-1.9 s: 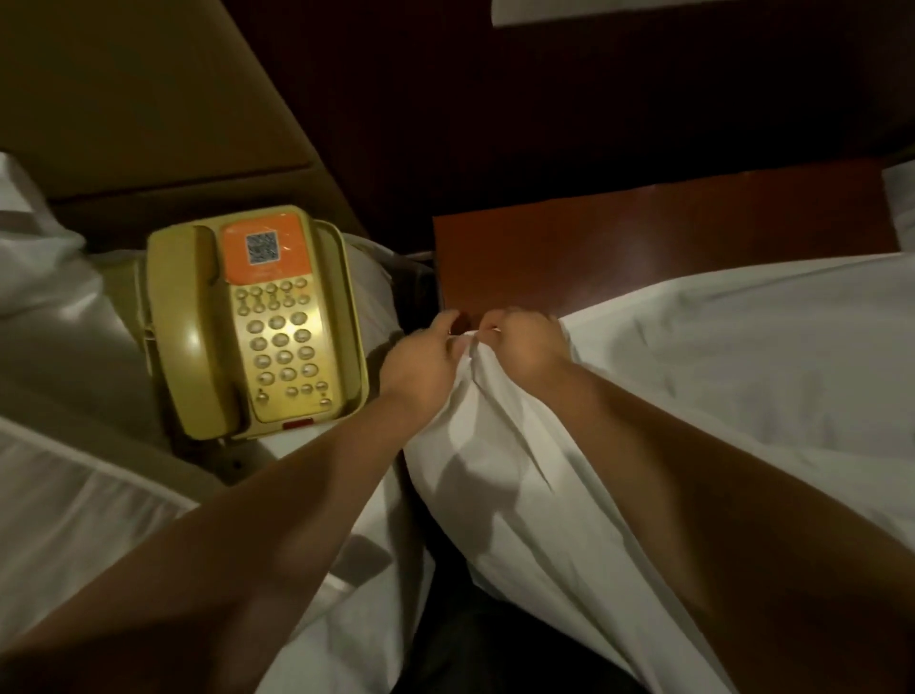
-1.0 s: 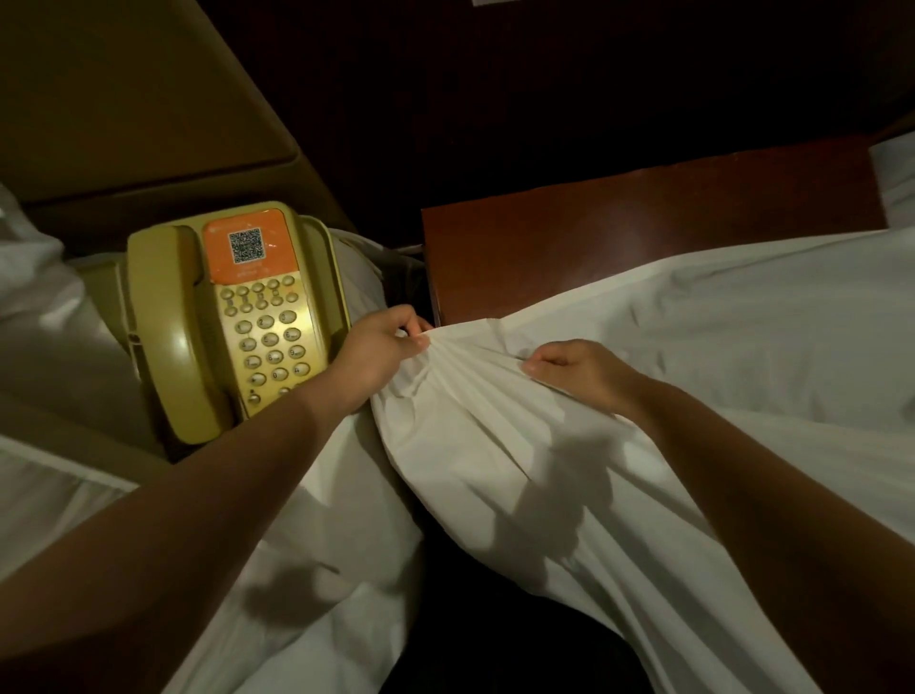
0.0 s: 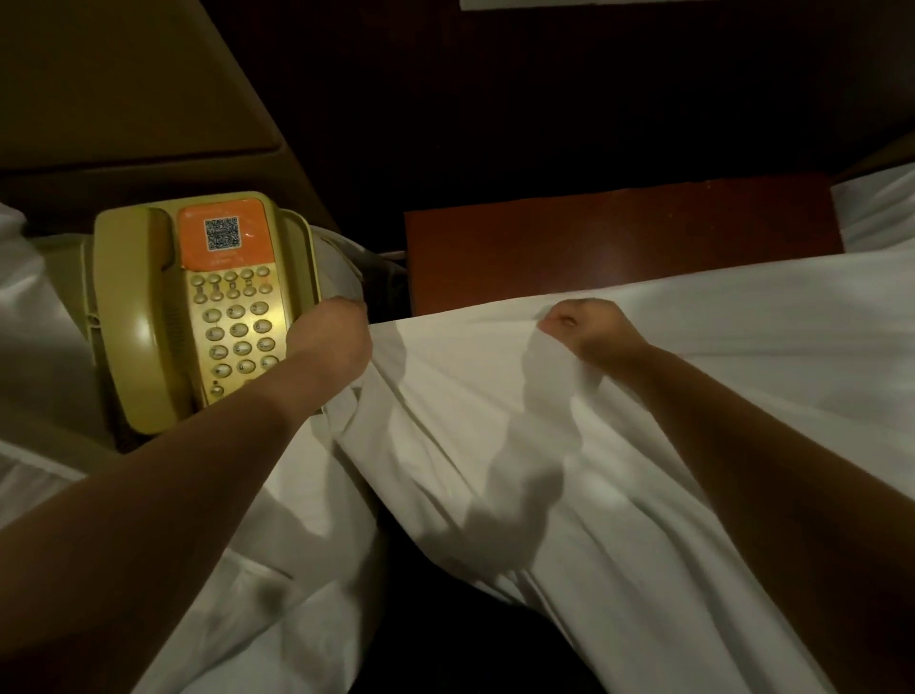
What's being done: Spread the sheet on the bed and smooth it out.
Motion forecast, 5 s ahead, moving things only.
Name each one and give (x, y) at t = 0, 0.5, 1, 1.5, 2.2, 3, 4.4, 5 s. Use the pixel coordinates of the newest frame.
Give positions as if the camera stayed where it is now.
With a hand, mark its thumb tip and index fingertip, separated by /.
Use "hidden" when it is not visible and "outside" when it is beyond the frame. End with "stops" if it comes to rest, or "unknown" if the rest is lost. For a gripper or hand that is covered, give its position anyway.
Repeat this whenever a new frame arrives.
white bed sheet: (643, 458) (675, 462) (657, 446) (663, 454) (657, 459) (655, 456) (686, 442) (798, 458)
left hand: (350, 322)/(349, 317) (352, 322)/(350, 311) (345, 319)/(346, 312) (348, 316)/(347, 310) (349, 316)/(346, 310) (346, 314)/(344, 308) (588, 325)/(598, 287) (608, 353)/(603, 278)
right hand: (540, 318)/(539, 329) (603, 358)/(600, 367) (585, 285)/(593, 293) (591, 325)/(605, 335) (594, 316)/(604, 317) (600, 289)/(610, 289) (602, 282)/(614, 289) (739, 332)/(734, 342)

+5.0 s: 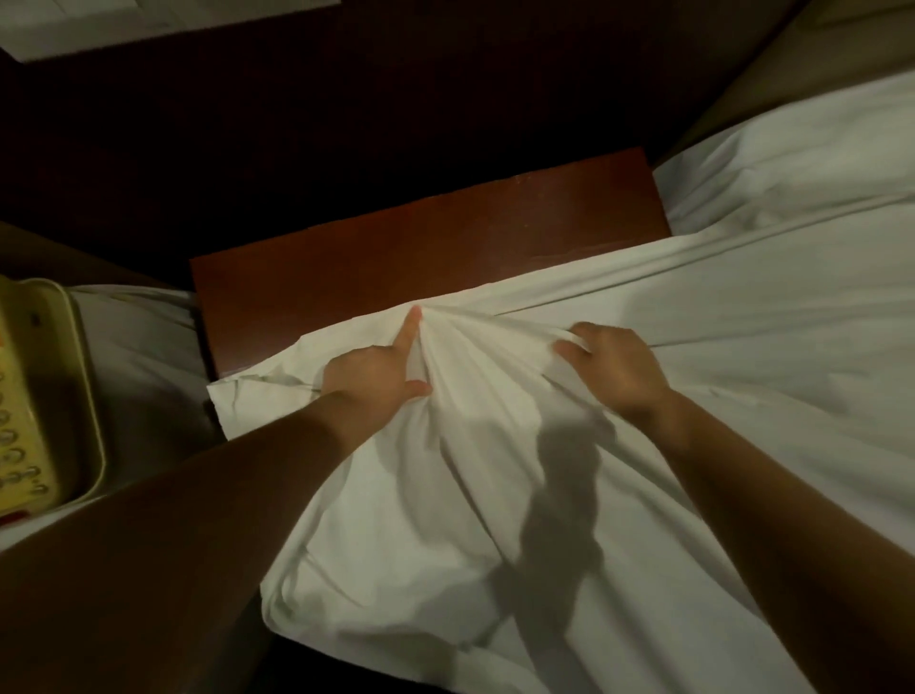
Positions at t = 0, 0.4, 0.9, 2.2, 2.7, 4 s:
white bed sheet: (622, 465) (631, 449) (610, 430) (602, 420) (603, 406) (767, 367)
left hand: (432, 375)/(414, 296) (418, 419)/(414, 302) (409, 414)/(406, 297) (401, 404)/(397, 284) (486, 309)/(478, 308) (568, 247)/(574, 277)
right hand: (557, 336)/(564, 343) (591, 282)/(595, 297) (572, 253)/(580, 251) (563, 235)/(575, 239) (564, 233)/(574, 234) (746, 190)/(755, 180)

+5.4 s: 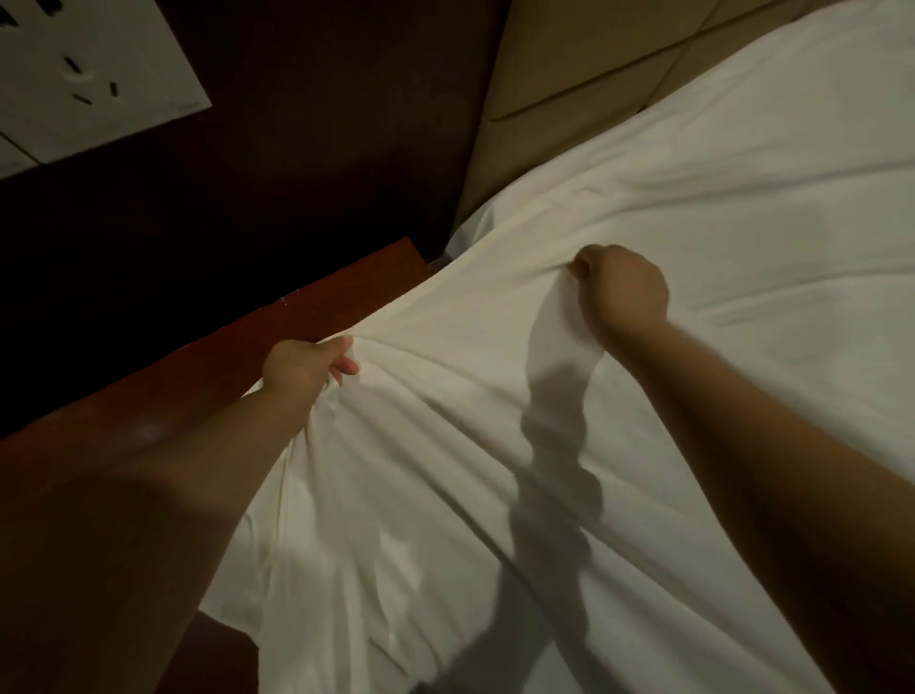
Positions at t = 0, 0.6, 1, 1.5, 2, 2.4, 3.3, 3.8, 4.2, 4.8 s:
white bed sheet: (600, 415) (557, 372) (555, 359) (573, 355) (569, 336) (573, 334) (581, 342) (571, 342) (652, 267) (730, 270)
left hand: (350, 336)/(356, 369) (331, 313)/(338, 344) (329, 311)/(339, 345) (333, 312)/(341, 344) (332, 311)/(339, 342) (334, 310)/(341, 341) (335, 311)/(344, 342) (334, 314)/(343, 351) (484, 239)/(489, 219) (518, 238)/(476, 255)
right hand: (587, 258)/(584, 269) (531, 211)/(534, 210) (521, 206)/(526, 210) (512, 215)/(513, 210) (494, 212)/(530, 237) (516, 221)/(528, 211) (523, 202)/(519, 207) (527, 213)/(510, 209) (512, 220)/(507, 220) (563, 220)/(562, 224)

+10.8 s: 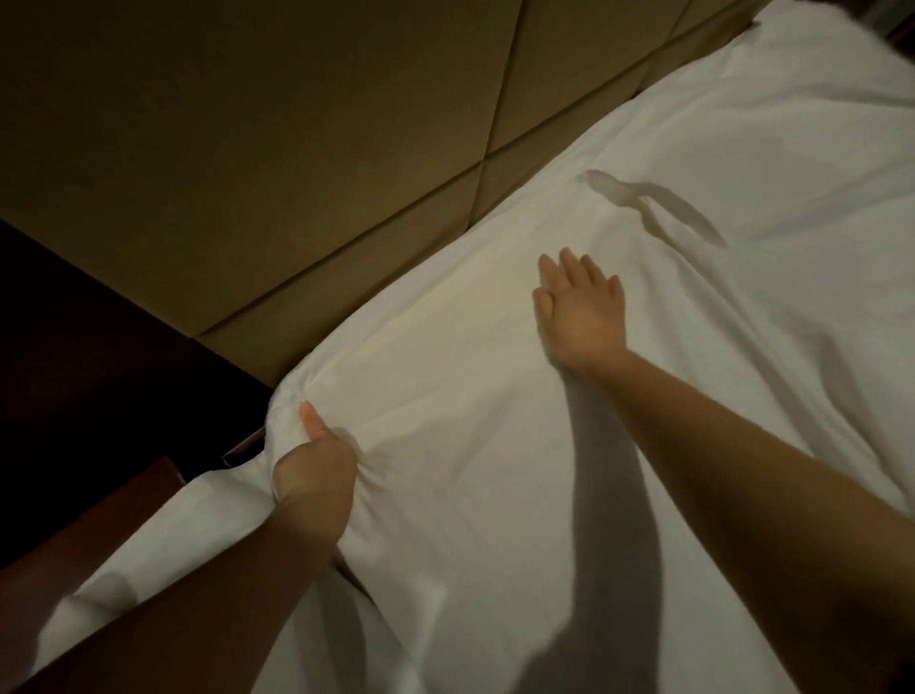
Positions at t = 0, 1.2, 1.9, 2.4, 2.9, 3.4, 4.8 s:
white bed sheet: (608, 415) (730, 407) (725, 390) (717, 406) (707, 414) (708, 422) (707, 311)
left hand: (309, 428)/(286, 404) (552, 333)/(539, 374) (550, 337)/(538, 375) (551, 336)/(538, 377) (550, 335)/(539, 377) (550, 336)/(541, 376) (536, 340)/(537, 377)
right hand: (543, 284)/(547, 253) (781, 357)/(843, 335) (742, 306)/(774, 297) (757, 337)/(749, 351) (732, 359)/(757, 356) (757, 377)/(762, 402) (694, 173)/(702, 146)

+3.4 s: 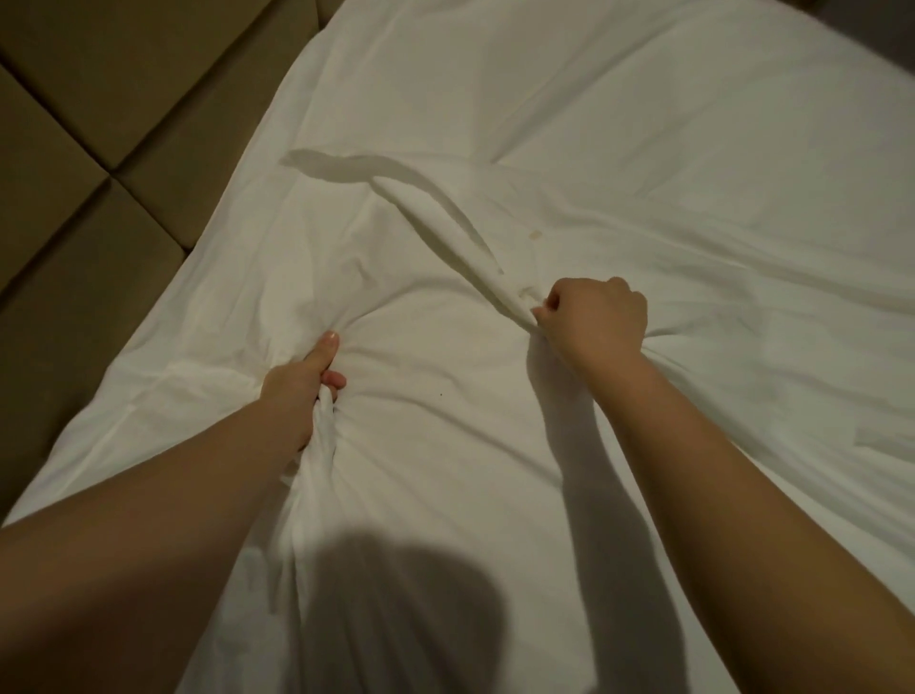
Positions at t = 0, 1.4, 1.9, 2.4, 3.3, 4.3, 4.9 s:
white bed sheet: (515, 358) (483, 243) (527, 368) (613, 652) hidden hidden hidden
left hand: (339, 331)/(340, 381) (333, 338)/(341, 382) (318, 329)/(342, 386) outside unknown
right hand: (542, 295)/(557, 316) (418, 94)/(419, 60) (405, 353)/(414, 305) outside unknown

